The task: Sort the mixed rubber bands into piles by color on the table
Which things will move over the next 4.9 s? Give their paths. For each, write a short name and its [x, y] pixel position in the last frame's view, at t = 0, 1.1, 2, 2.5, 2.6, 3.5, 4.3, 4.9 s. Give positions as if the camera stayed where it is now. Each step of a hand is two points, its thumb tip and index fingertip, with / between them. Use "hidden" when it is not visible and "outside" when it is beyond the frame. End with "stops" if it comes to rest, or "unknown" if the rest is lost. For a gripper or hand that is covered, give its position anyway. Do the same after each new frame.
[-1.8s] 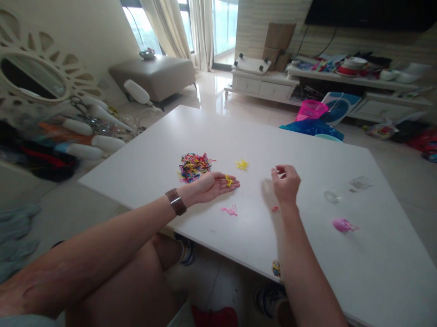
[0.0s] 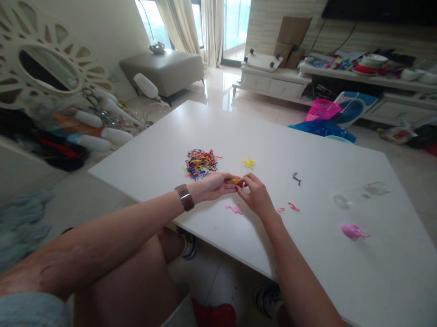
small bunch of mostly yellow rubber bands: [236, 180] [232, 183] [239, 155] [250, 163] hidden hidden hidden hidden
small bunch of mixed rubber bands: hidden hidden hidden hidden hidden [203, 153] [204, 152] [240, 180]
left hand: [236, 180]/[241, 180] [238, 179]/[240, 176] [240, 150]/[242, 149] [240, 145]/[243, 146] [227, 144]/[230, 143] [208, 154]/[207, 153] [209, 150]/[213, 147] [243, 180]/[246, 179]
right hand: [239, 186]/[238, 188] [240, 182]/[239, 184] [240, 192]/[240, 189] [240, 190]/[241, 191] [245, 183]/[245, 186] [248, 182]/[248, 187] [247, 183]/[247, 187] [258, 174]/[258, 173]

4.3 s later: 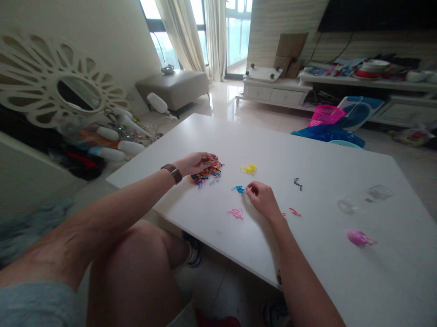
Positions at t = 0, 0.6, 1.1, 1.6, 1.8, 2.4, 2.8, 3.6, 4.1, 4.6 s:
small bunch of mixed rubber bands: [207, 160] [240, 185] [248, 183] [244, 183] [244, 184] [243, 183] [243, 182] [240, 186] stops
black rubber band: hidden [251, 183] [282, 176] hidden hidden hidden hidden hidden hidden hidden
left hand: [211, 158]/[215, 155] [243, 185]/[245, 184] [245, 177]/[253, 178] [246, 186]/[254, 179] [244, 188]/[252, 180] [245, 190]/[250, 184] [239, 185]/[245, 179] [240, 183]/[246, 182] [241, 187]/[247, 185] [243, 186]/[247, 181]
right hand: [247, 188]/[248, 192] [257, 179]/[257, 179] [281, 177]/[281, 176] [246, 189]/[242, 189] [248, 186]/[247, 187] [249, 186]/[248, 186] [252, 183]/[252, 183] [244, 188]/[240, 187] [244, 187]/[244, 189] [242, 187]/[240, 188]

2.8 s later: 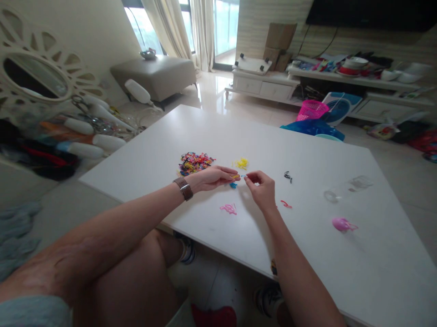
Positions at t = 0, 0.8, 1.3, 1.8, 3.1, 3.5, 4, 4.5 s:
small bunch of mixed rubber bands: [236, 177] [233, 181] [234, 183] [234, 183] [226, 175] hidden hidden hidden
left hand: [232, 180]/[238, 174] [233, 178]/[239, 177] [234, 182]/[240, 180] [236, 181]/[240, 176] [225, 170]/[232, 167] [228, 169]/[233, 173] [212, 165]/[214, 165] [188, 171]/[194, 163]
right hand: [245, 178]/[245, 178] [237, 183]/[233, 182] [237, 182]/[237, 184] [235, 182]/[234, 183] [248, 159]/[244, 160] [230, 184]/[228, 182] [280, 199]/[280, 202] [291, 197]/[290, 196]

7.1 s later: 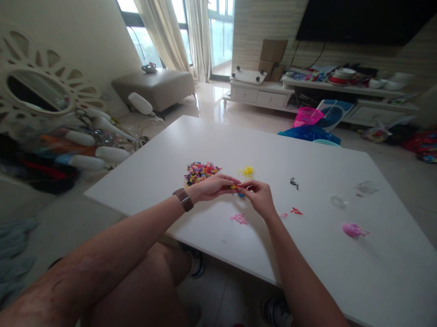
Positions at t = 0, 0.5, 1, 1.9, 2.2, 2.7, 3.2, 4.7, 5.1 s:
small bunch of multicolored rubber bands: [235, 187] [236, 187] [238, 188] [230, 181] [227, 180] stops
red rubber band: hidden [245, 185] [297, 209] hidden hidden hidden hidden hidden hidden
left hand: [235, 183]/[240, 184] [235, 182]/[241, 183] [237, 184]/[243, 184] [230, 179]/[235, 178] [229, 177]/[233, 175] [231, 178]/[236, 175] [228, 179]/[233, 174] [228, 175]/[232, 173] [227, 175]/[231, 173]
right hand: [238, 187]/[239, 188] [250, 183]/[251, 184] [301, 206]/[303, 206] [248, 172]/[248, 172] [242, 171]/[243, 172] [233, 183]/[231, 182] [247, 170]/[246, 172] [295, 177]/[296, 179] [250, 169]/[251, 171]

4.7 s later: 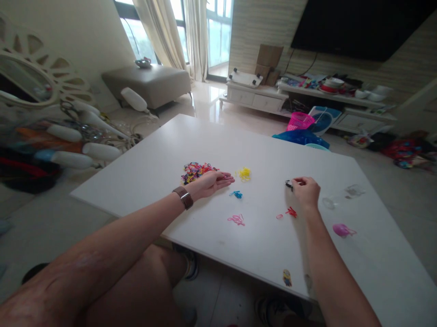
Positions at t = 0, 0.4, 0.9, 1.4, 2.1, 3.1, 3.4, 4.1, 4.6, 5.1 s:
black rubber band: hidden hidden hidden hidden hidden [235, 189] [267, 176] hidden hidden hidden
left hand: [226, 176]/[230, 174] [225, 176]/[229, 175] [231, 182]/[236, 179] [237, 187]/[240, 185] [238, 191]/[243, 189] [239, 192]/[238, 182] [231, 182]/[229, 177] [190, 189]/[194, 182] [193, 166]/[191, 167] [188, 163]/[191, 161]
right hand: [290, 179]/[290, 181] [247, 171]/[247, 172] [232, 182]/[232, 185] [240, 184]/[239, 184] [236, 190]/[235, 192] [237, 190]/[236, 186] [268, 179]/[267, 179] [283, 182]/[282, 180] [280, 182]/[279, 182] [278, 182]/[276, 183]

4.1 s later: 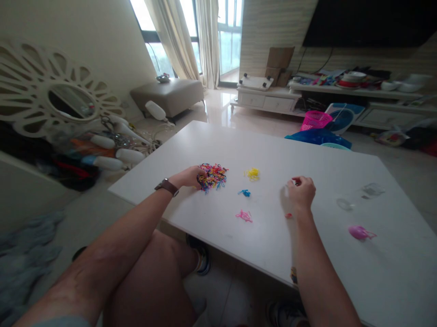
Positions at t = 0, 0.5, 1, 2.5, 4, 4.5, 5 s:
left hand: [202, 186]/[205, 180] [205, 166]/[203, 167] [200, 164]/[203, 161] [210, 166]/[214, 167] [208, 179]/[210, 175] [208, 175]/[207, 176] [204, 170]/[207, 170]
right hand: [293, 182]/[292, 180] [290, 181]/[288, 181] [287, 181]/[286, 183] [275, 179]/[274, 181] [296, 181]/[296, 177] [290, 182]/[288, 181] [289, 182]/[287, 181]

